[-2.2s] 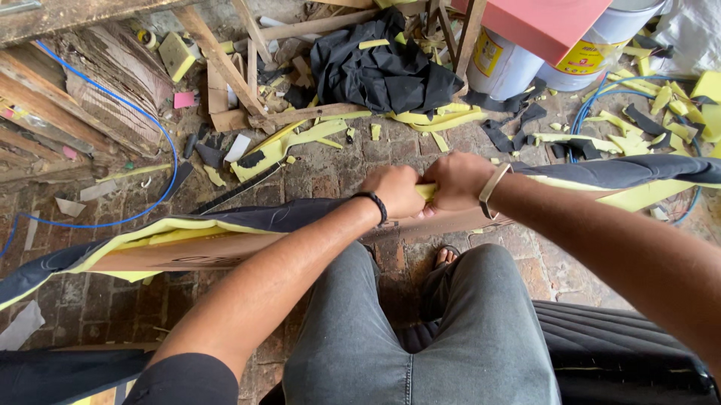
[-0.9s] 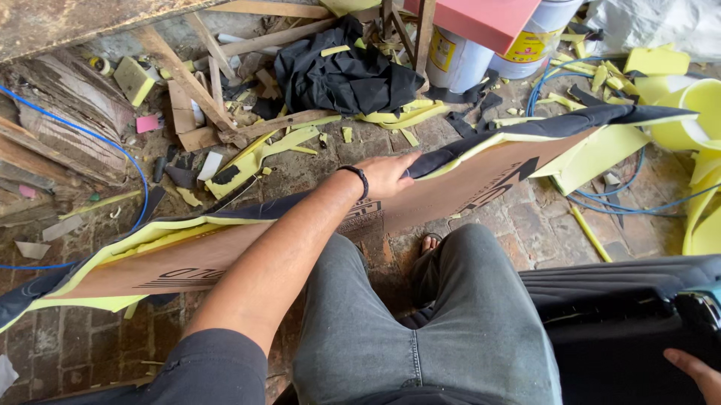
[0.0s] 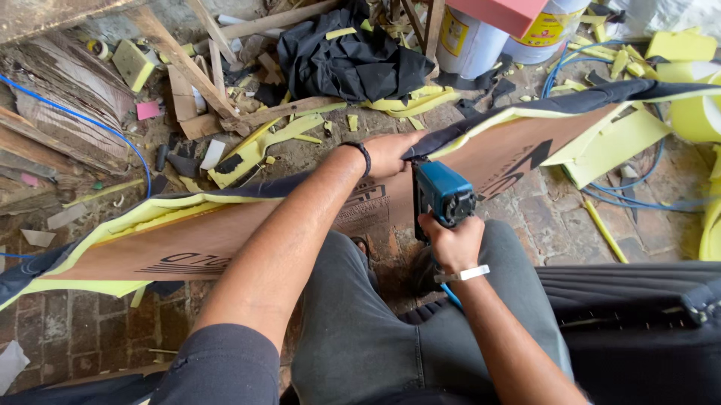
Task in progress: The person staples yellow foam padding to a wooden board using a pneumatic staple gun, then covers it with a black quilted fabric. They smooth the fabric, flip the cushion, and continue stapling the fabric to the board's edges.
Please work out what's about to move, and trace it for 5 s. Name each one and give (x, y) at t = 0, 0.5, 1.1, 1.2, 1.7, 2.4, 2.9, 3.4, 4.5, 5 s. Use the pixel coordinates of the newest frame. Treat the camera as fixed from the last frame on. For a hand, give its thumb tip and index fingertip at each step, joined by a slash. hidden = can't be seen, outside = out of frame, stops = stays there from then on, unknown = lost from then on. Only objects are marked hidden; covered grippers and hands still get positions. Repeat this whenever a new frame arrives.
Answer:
plywood board with yellow foam and black quilted fabric: (377, 197) (377, 199) (431, 197) (436, 197) (450, 191) (443, 190) (444, 189) (437, 194) (422, 190) (415, 188)
blue pneumatic staple gun: (442, 194) (523, 193) (528, 214) (530, 220) (600, 200) (587, 190) (551, 209) (492, 210) (532, 188) (488, 200)
left hand: (401, 168)/(429, 131) (408, 178)/(421, 135) (515, 153)/(527, 137) (524, 163)/(547, 132) (519, 161)/(556, 123) (507, 162)/(559, 121) (514, 151)/(523, 133) (490, 172)/(525, 130) (474, 171)/(511, 119) (465, 158)/(483, 127)
right hand: (428, 220)/(432, 221) (498, 223)/(505, 223) (506, 232)/(515, 227) (509, 231)/(517, 223) (570, 217)/(580, 201) (559, 211)/(568, 191) (526, 232)/(533, 213) (481, 235)/(488, 230) (512, 212)/(521, 197) (479, 221)/(487, 215)

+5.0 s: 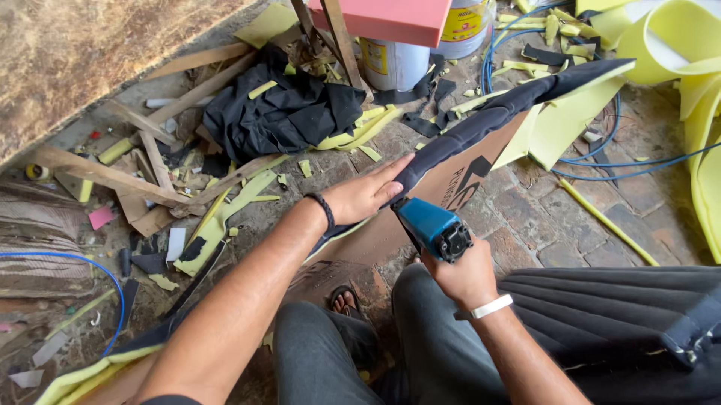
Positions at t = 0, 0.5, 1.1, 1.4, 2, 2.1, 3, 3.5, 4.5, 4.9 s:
plywood board with yellow foam and black quilted fabric: (360, 234) (361, 229) (354, 234) (341, 240) (328, 241) (329, 243) (299, 249) (338, 218) (354, 205) (355, 207)
blue pneumatic staple gun: (431, 228) (466, 205) (432, 212) (420, 226) (423, 211) (423, 211) (390, 222) (400, 191) (439, 187) (430, 167)
left hand: (399, 192)/(408, 156) (401, 186)/(424, 140) (386, 210)/(407, 138) (364, 181)/(374, 169) (366, 194)/(386, 148) (366, 199)/(386, 148) (276, 253)/(263, 236) (331, 197)/(319, 185) (366, 172)/(376, 128) (369, 174)/(376, 125)
right hand: (428, 252)/(436, 244) (452, 232)/(461, 219) (425, 233)/(432, 221) (416, 244)/(423, 240) (411, 235)/(418, 224) (409, 235)/(414, 226) (384, 248)/(394, 246) (389, 216)/(396, 204) (423, 214)/(425, 197) (418, 198)/(417, 179)

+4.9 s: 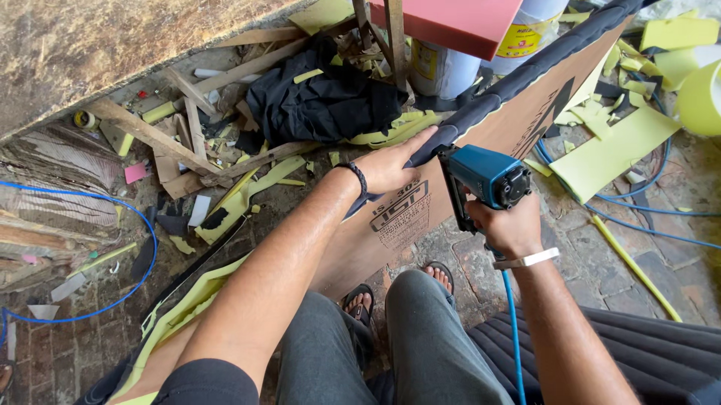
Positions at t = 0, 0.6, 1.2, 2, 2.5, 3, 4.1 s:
plywood board with yellow foam and black quilted fabric: (397, 205) (397, 206) (385, 210) (398, 197) (372, 208) (375, 221) (391, 200)
blue pneumatic staple gun: (484, 178) (467, 186) (443, 192) (392, 236) (405, 228) (406, 223) (378, 247)
left hand: (416, 174)/(433, 125) (402, 180)/(406, 138) (388, 188)/(397, 138) (336, 191)/(340, 209) (353, 213)/(362, 166) (358, 215)/(367, 168) (317, 217)/(329, 205)
right hand: (466, 207)/(468, 187) (450, 213)/(456, 200) (430, 219)/(436, 196) (394, 255)/(405, 251) (394, 250)/(400, 242) (391, 245)/(392, 230) (373, 269)/(384, 267)

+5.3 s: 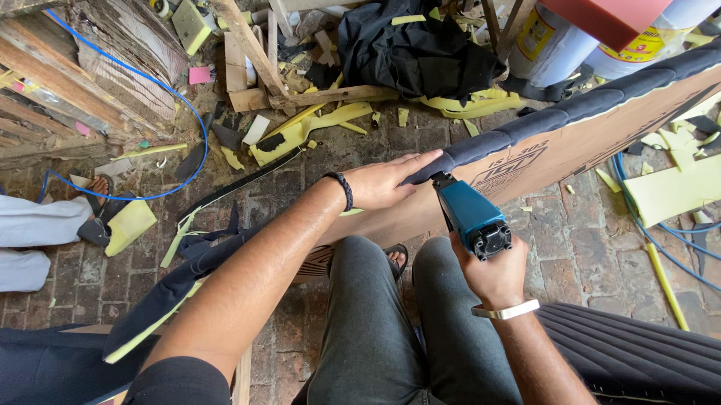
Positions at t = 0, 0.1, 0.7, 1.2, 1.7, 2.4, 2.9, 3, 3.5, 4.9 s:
plywood board with yellow foam and black quilted fabric: (473, 180) (472, 176) (478, 174) (476, 174) (469, 173) (459, 179) (452, 178) (443, 174) (432, 171) (399, 161)
blue pneumatic staple gun: (471, 216) (470, 213) (460, 220) (457, 215) (500, 194) (488, 185) (411, 236) (418, 230) (419, 209) outside
left hand: (413, 188)/(441, 147) (413, 189)/(442, 146) (413, 191)/(443, 142) (396, 188)/(429, 138) (379, 201)/(383, 179) (394, 165)/(400, 162) (355, 205)/(347, 186) (342, 224)/(321, 200) (320, 209)/(301, 204) (294, 148)/(290, 148)
right hand: (456, 235)/(467, 239) (454, 234)/(465, 239) (445, 240)/(461, 243) (452, 235)/(469, 231) (480, 215)/(501, 219) (476, 204)/(497, 205) (427, 249)/(432, 224) (430, 246)/(438, 223) (420, 230)/(441, 221) outside

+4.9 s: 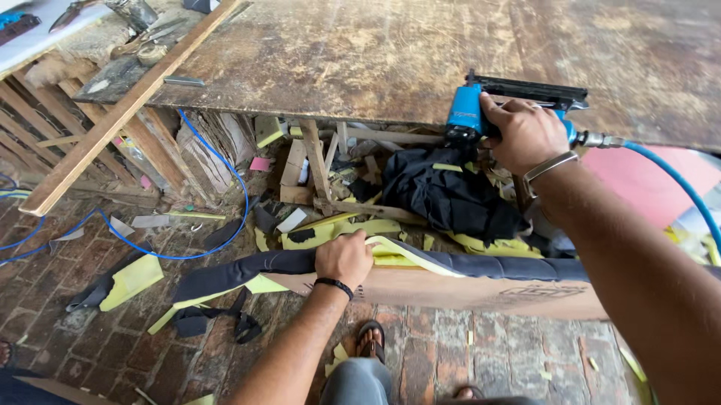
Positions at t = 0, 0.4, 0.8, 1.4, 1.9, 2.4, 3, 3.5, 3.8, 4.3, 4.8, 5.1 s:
plywood board with yellow foam and black quilted fabric: (462, 283) (455, 272) (478, 271) (481, 264) (497, 260) (486, 257) (491, 269) (485, 273) (485, 273) (482, 273) (480, 267) (482, 267)
blue pneumatic staple gun: (507, 110) (476, 96) (491, 113) (491, 113) (491, 113) (493, 99) (428, 286) (410, 290) (409, 287) (393, 290) (382, 288) (372, 280)
left hand: (369, 244)/(363, 242) (378, 233)/(365, 233) (378, 237)/(368, 238) (379, 253)/(386, 233) (392, 254)/(397, 229) (392, 252)/(398, 227) (393, 259)/(404, 232) (382, 261)/(399, 233) (363, 250)/(371, 232) (361, 259)/(382, 230) (352, 248)/(367, 224) (353, 249)/(371, 223)
right hand: (486, 147)/(480, 94) (457, 126)/(463, 79) (394, 235)/(404, 223) (410, 251)/(404, 247) (424, 228)/(415, 220) (488, 139)/(502, 100) (418, 317)/(428, 302) (401, 317)/(404, 314) (399, 316)/(402, 316) (381, 315)/(385, 316) (374, 316)/(382, 319) (368, 306)/(377, 305)

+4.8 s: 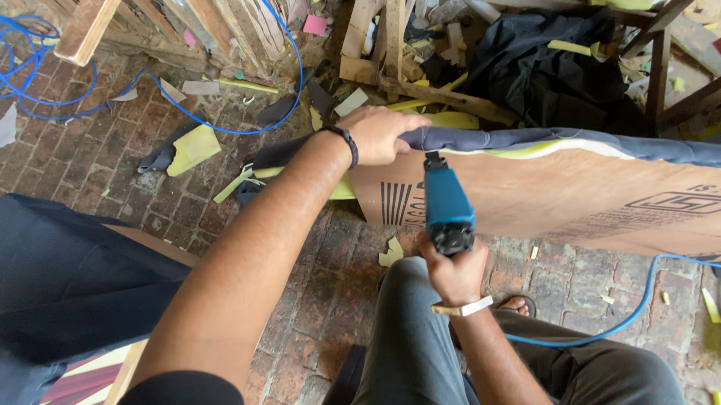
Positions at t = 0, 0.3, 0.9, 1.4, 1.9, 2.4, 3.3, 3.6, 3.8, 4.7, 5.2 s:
plywood board with yellow foam and black quilted fabric: (575, 194) (578, 193) (575, 190) (581, 196) (615, 215) (642, 246) (645, 225) (642, 227) (642, 225) (652, 227) (643, 226)
blue pneumatic staple gun: (447, 205) (436, 193) (416, 186) (405, 193) (557, 246) (573, 301) (605, 278) (623, 269) (621, 267) (597, 258) (569, 255)
left hand: (406, 154)/(428, 126) (407, 155)/(434, 124) (395, 113)/(428, 89) (398, 67)/(426, 74) (423, 130)/(416, 143) (547, 204)/(553, 202) (545, 203)/(590, 168) (538, 203)/(593, 173) (534, 205)/(590, 172) (501, 193)/(534, 165) (497, 194)/(537, 164)
right hand: (424, 235)/(432, 239) (419, 223)/(428, 224) (408, 218)/(418, 212) (408, 227)/(416, 195) (501, 263)/(510, 262) (519, 301)/(526, 301) (541, 282)/(551, 278) (552, 271)/(562, 268) (551, 272)/(559, 268) (527, 261)/(536, 259) (508, 260)/(512, 263)

